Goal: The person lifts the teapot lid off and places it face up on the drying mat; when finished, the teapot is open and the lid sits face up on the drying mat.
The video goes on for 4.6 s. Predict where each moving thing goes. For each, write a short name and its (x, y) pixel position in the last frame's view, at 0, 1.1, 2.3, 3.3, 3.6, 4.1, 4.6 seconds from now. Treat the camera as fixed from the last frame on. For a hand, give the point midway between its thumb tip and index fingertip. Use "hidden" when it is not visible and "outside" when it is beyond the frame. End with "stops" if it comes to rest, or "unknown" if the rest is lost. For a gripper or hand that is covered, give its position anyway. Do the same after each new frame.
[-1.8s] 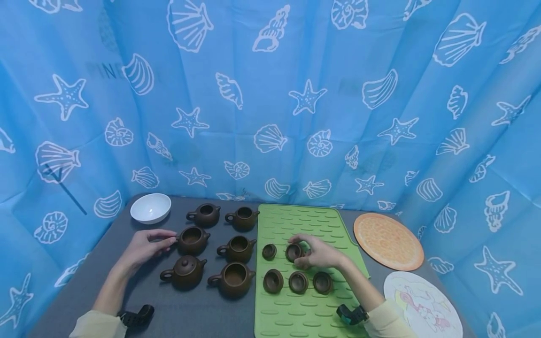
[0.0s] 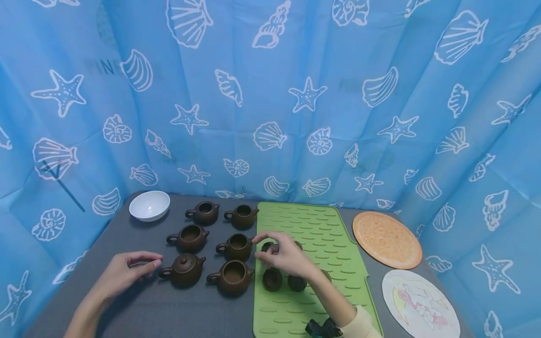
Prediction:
brown clay teapot lid: (184, 263) (184, 263) (191, 262) (271, 250) (288, 249) (307, 242) (315, 246)
left hand: (167, 258) (169, 267) stops
right hand: (259, 249) (189, 261) (197, 260) (273, 244) (285, 248) (307, 239) (320, 241)

